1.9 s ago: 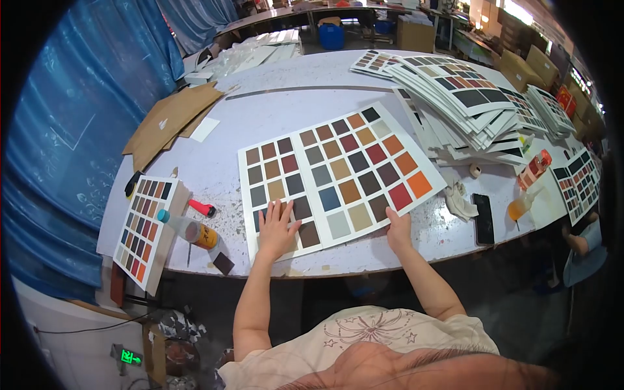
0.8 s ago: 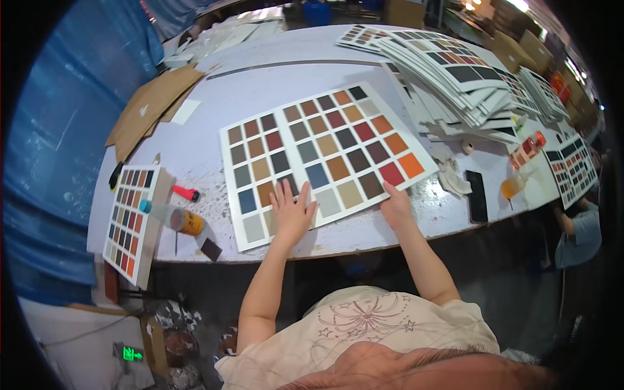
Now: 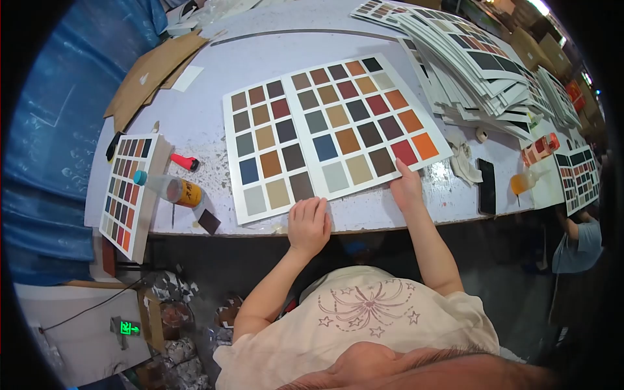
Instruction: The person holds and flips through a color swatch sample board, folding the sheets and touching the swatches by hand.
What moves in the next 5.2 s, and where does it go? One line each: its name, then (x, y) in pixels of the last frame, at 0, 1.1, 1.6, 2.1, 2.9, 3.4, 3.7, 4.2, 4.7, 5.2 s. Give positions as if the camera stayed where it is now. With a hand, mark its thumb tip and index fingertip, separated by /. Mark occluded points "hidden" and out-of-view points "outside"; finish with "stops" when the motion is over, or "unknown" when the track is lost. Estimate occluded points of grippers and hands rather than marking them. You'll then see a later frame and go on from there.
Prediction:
double-sided color swatch sheet: (359, 122) (324, 97) (260, 147) (264, 146) (303, 125) (308, 126) stops
double-sided color swatch sheet: (267, 151) (267, 151) (267, 151) (343, 131) (387, 125) (393, 127) stops
left hand: (326, 216)/(324, 201) (299, 212)/(287, 173) (264, 201)/(259, 191) (272, 197)/(262, 185) (305, 179)/(296, 168) (314, 178)/(305, 166) (314, 179)/(304, 166) (316, 180)/(311, 166) stops
right hand: (399, 159)/(398, 148) (405, 160)/(397, 157) (333, 214)/(322, 221) (362, 152)/(365, 141) (405, 151)/(404, 140) (409, 155)/(406, 135) (411, 158)/(406, 131) (412, 156)/(406, 133) stops

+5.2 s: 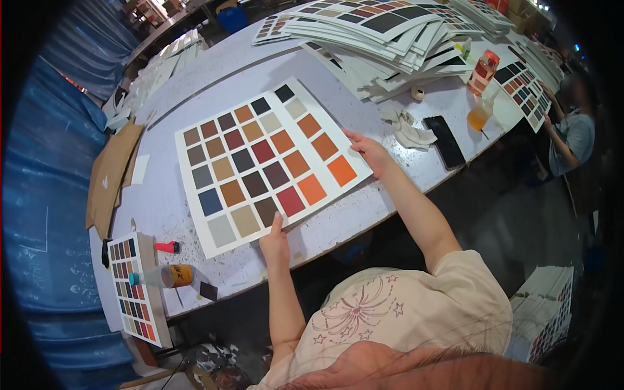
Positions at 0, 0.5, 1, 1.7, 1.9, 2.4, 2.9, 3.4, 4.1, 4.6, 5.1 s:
right hand: (352, 148)/(339, 133) (352, 144)/(340, 132) (352, 144)/(340, 133) (351, 141)/(339, 131) (351, 142)/(339, 131) (351, 144)/(338, 132) (352, 146)/(340, 134) (365, 136)/(353, 127) stops

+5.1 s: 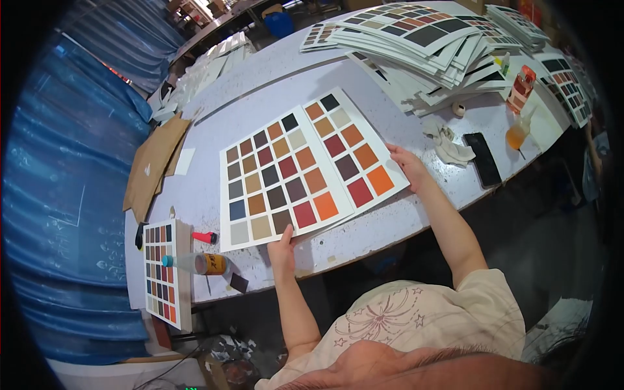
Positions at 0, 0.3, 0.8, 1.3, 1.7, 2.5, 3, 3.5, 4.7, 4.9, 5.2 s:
double-sided color swatch sheet: (273, 182) (268, 185) (267, 191) (283, 184) (334, 171) (282, 246) hidden hidden (309, 283) (297, 284) (230, 268)
double-sided color swatch sheet: (349, 149) (349, 150) (350, 151) (357, 164) (308, 237) (299, 187) (289, 131) (319, 207) (310, 193) (307, 191) (323, 157)
left hand: (290, 227)/(283, 218) (290, 226)/(284, 218) (287, 226)/(282, 218) (277, 215)/(279, 202) (334, 204)/(341, 197) (328, 218)/(335, 208) (240, 251)/(216, 249) (272, 271)/(263, 261) (268, 248)/(273, 242) (248, 244)/(269, 238) (265, 246)/(272, 245)
right hand: (392, 157)/(381, 147) (391, 157)/(381, 146) (392, 158)/(382, 146) (391, 156)/(381, 147) (391, 155)/(380, 149) (362, 207)/(352, 197) (432, 135)/(422, 127) (390, 180)/(385, 167) (363, 190)/(353, 191) (350, 198)/(344, 196) (380, 184)/(372, 171)

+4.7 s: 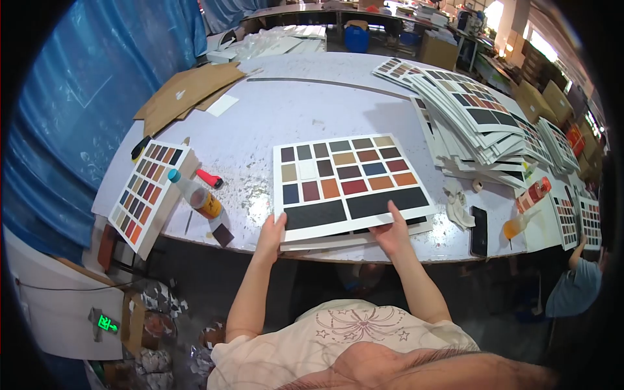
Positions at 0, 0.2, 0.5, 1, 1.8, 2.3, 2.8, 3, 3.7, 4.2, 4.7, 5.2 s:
double-sided color swatch sheet: (356, 240) (340, 238) (287, 199) (292, 197) (311, 180) stops
double-sided color swatch sheet: (345, 185) (344, 182) (375, 161) (379, 182) (376, 180) (377, 179) (391, 174) (392, 176) (392, 182) (393, 177) (392, 174) (411, 171)
left hand: (280, 214)/(284, 212) (263, 202)/(283, 207) (276, 212)/(282, 214) (285, 216)/(281, 221) (317, 203)/(309, 187) (286, 202)/(286, 189) (285, 201)/(284, 192) (297, 200)/(294, 189) (332, 212)/(323, 190) (333, 212)/(325, 190) (335, 213)/(327, 191) (336, 216)/(332, 192)
right hand: (390, 204)/(380, 201) (377, 205)/(371, 202) (409, 203)/(405, 192) (412, 216)/(412, 204) (407, 218)/(409, 206) (408, 217)/(409, 206) (421, 215)/(424, 202) (421, 215)/(425, 201) (420, 212)/(425, 203) (411, 210)/(416, 197) (411, 212)/(417, 197) (431, 206)/(438, 193)

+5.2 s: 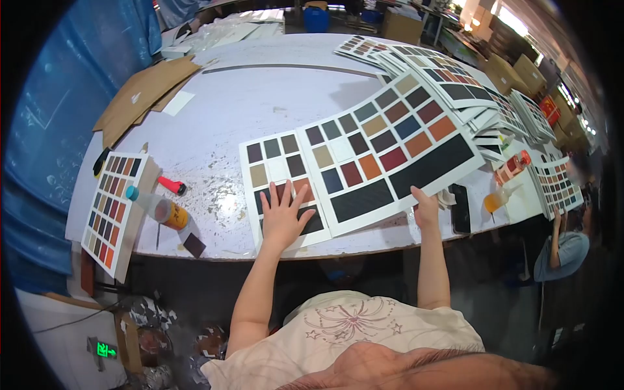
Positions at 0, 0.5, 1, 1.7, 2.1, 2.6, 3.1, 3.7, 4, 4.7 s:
double-sided color swatch sheet: (282, 178) (282, 178) (282, 178) (282, 178) (282, 178) (282, 178) (282, 178) (391, 169) stops
double-sided color swatch sheet: (387, 154) (386, 157) (388, 157) (388, 149) (326, 159) (300, 179) (298, 184) (293, 181) stops
left hand: (311, 211)/(304, 186) (314, 211)/(305, 187) (312, 214)/(309, 206) (303, 242)/(303, 240) (291, 235)/(292, 211) (286, 228)/(288, 224) (288, 232)/(282, 224) (271, 225)/(266, 218) stops
right hand: (413, 189)/(419, 174) (411, 191)/(416, 180) (412, 190)/(416, 180) (426, 182)/(425, 172) (351, 203)/(342, 196) (321, 245)/(303, 251) (356, 199)/(369, 177) (409, 173)/(405, 171) (403, 180)/(401, 177) (403, 180)/(401, 178)

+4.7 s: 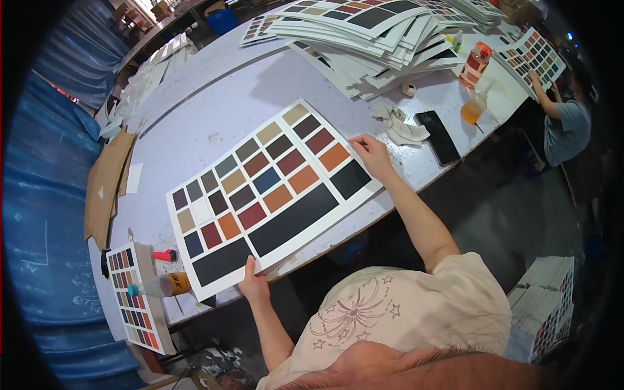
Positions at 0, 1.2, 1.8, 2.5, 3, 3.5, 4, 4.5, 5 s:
double-sided color swatch sheet: (331, 151) (315, 162) (310, 163) (312, 160) (311, 162) (329, 158) (324, 152) (324, 155) (320, 159)
double-sided color swatch sheet: (249, 208) (225, 223) (227, 222) (227, 222) (228, 221) (223, 222) stops
left hand: (249, 258)/(245, 253) (227, 274)/(224, 268) (227, 271)/(223, 267) (227, 270)/(224, 267) (229, 271)/(222, 266) (222, 274)/(217, 269) (223, 272)/(210, 268) stops
right hand: (355, 144)/(352, 143) (353, 148)/(353, 144) (354, 146)/(352, 143) (354, 146)/(353, 143) (349, 152)/(345, 140) (369, 140)/(364, 133) stops

